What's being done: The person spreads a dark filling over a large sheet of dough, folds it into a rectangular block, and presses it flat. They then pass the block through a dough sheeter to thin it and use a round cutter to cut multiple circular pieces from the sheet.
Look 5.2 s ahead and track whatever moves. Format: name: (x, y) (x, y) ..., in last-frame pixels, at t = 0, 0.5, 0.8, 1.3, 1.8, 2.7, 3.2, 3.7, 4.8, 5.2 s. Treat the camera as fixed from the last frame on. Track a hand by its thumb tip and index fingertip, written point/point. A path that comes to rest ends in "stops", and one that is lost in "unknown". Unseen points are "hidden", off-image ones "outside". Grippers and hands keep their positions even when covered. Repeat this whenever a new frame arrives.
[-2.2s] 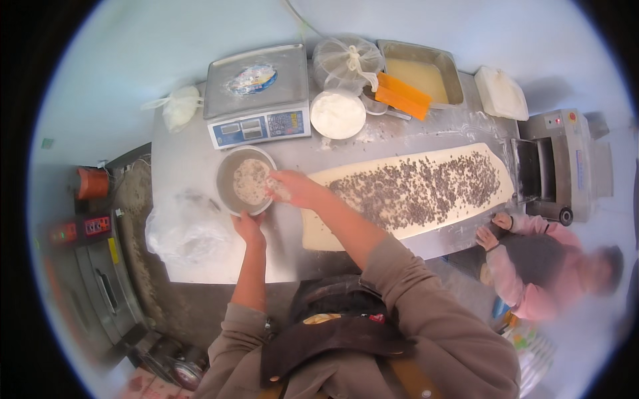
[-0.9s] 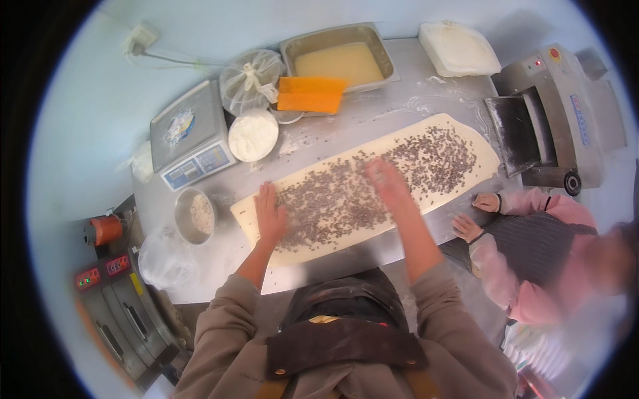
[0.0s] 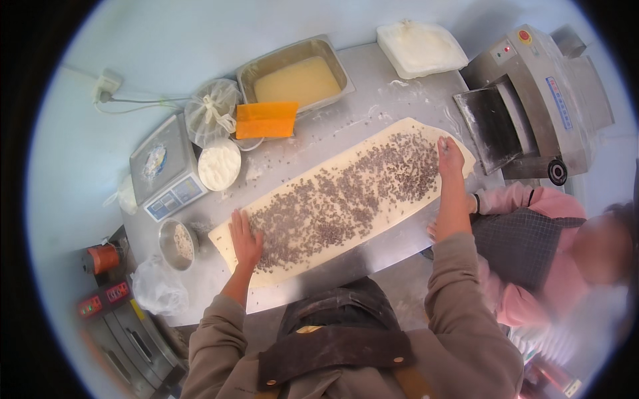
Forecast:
left hand: (259, 233)/(244, 211) (261, 235)/(247, 213) (256, 243)/(239, 222) (227, 271)/(215, 260) (199, 257)/(200, 249) (192, 264)/(190, 254) (193, 259)/(195, 249) (220, 267)/(220, 263) (240, 269)/(233, 274) (244, 269)/(241, 275)
right hand: (445, 138)/(444, 135) (389, 186)/(389, 180) (322, 216)/(321, 212) (330, 223)/(332, 217) (191, 247)/(185, 242) (182, 238)/(188, 241) (177, 251)/(176, 243) (346, 206)/(344, 204) (446, 173)/(441, 168) (365, 199)/(363, 194)

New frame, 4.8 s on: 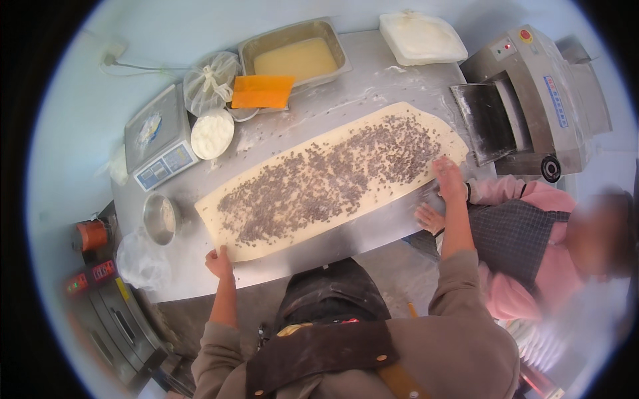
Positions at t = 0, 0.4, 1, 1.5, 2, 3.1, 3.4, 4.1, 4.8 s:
left hand: (224, 245)/(217, 250) (229, 245)/(225, 251) (232, 247)/(232, 246) (243, 249)/(246, 251) (240, 249)/(241, 251) (221, 247)/(216, 252) (185, 228)/(189, 223) (182, 235)/(179, 230) (186, 239)/(189, 235)
right hand: (438, 160)/(434, 155) (355, 178)/(353, 174) (246, 219)/(245, 215) (267, 232)/(266, 227) (253, 220)/(250, 214) (182, 227)/(171, 210) (183, 223)/(171, 213) (172, 210)/(174, 217) (180, 217)/(179, 207)

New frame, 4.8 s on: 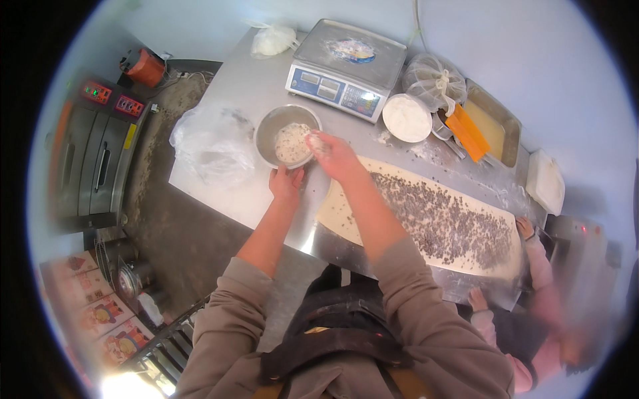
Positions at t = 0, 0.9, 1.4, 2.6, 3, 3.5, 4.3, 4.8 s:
large dough sheet: (424, 217) (424, 217) (424, 217) (424, 217) (424, 217) (424, 217) (414, 217) (393, 215)
left hand: (284, 165)/(284, 163) (319, 210)/(317, 210) (318, 212)/(319, 212) (305, 208)/(304, 209) (303, 207)/(300, 208) (309, 209)/(307, 213) (324, 212)/(318, 212) (337, 219)/(330, 216)
right hand: (312, 145)/(315, 135) (414, 174)/(411, 170) (356, 199)/(354, 195) (484, 226)/(485, 223) (468, 259)/(470, 256) (502, 243)/(504, 240) (397, 193)/(393, 179) (355, 172)/(353, 161)

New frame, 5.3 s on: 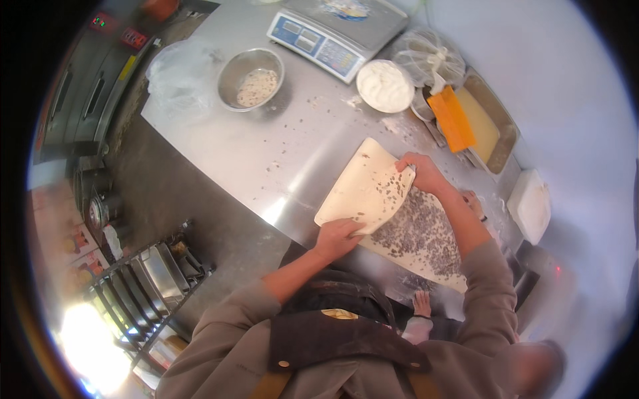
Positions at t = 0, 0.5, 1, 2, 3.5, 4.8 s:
large dough sheet: (399, 217) (403, 215) (414, 220) (409, 228) (386, 210) (398, 216)
left hand: (360, 234)/(361, 224) (378, 239)/(383, 213) (365, 220)/(369, 181) (376, 182)/(375, 147) (433, 259)/(451, 243) (418, 281)/(444, 265)
right hand: (400, 176)/(398, 167) (431, 187)/(426, 179) (386, 191)/(407, 171) (374, 193)/(396, 177) (462, 272)/(462, 275) (453, 262)/(455, 263)

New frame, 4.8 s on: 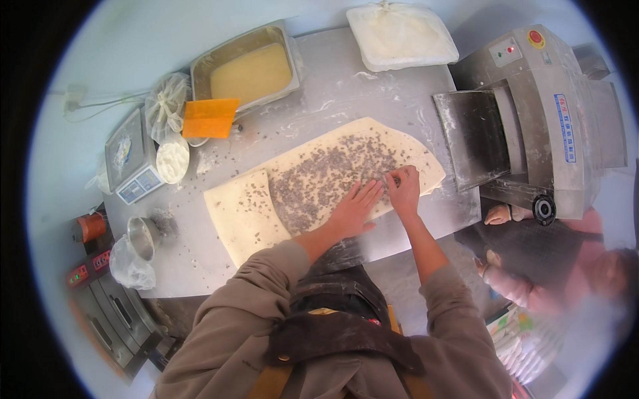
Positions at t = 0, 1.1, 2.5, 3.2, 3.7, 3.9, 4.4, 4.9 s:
large dough sheet: (321, 185) (303, 193) (288, 202) stops
left hand: (373, 226)/(380, 189) (358, 202)/(342, 174) (329, 213)/(296, 197) (338, 213)/(299, 201) (338, 220)/(298, 209) stops
right hand: (389, 176)/(393, 174) (377, 189)/(384, 178) (319, 178)/(310, 147) (297, 186)/(287, 156) (302, 191)/(291, 159) (329, 207)/(323, 177) (333, 199)/(330, 170) (318, 143)/(315, 117)

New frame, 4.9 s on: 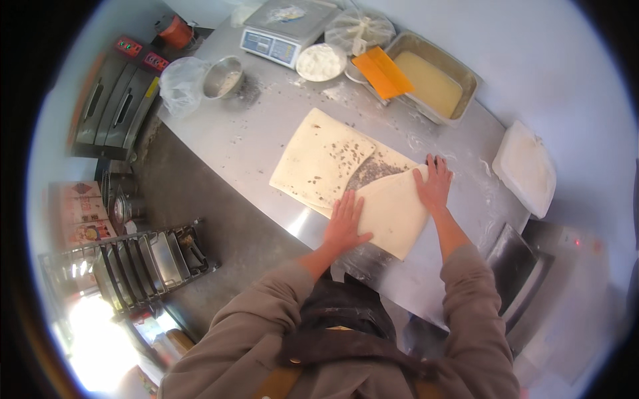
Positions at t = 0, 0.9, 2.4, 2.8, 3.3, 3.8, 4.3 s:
large dough sheet: (351, 183) (346, 167) (391, 196) stops
left hand: (371, 235)/(361, 197) (302, 189)/(288, 171) (401, 252)/(405, 232) (406, 252)/(414, 230) (391, 230)/(373, 196) (379, 222)/(355, 190) (355, 210)/(330, 182)
right hand: (416, 172)/(432, 155) (362, 186)/(373, 169) (434, 188)/(430, 175) (416, 174)/(426, 162) (423, 177)/(444, 165) (395, 217)/(422, 199) (386, 209)/(404, 189)

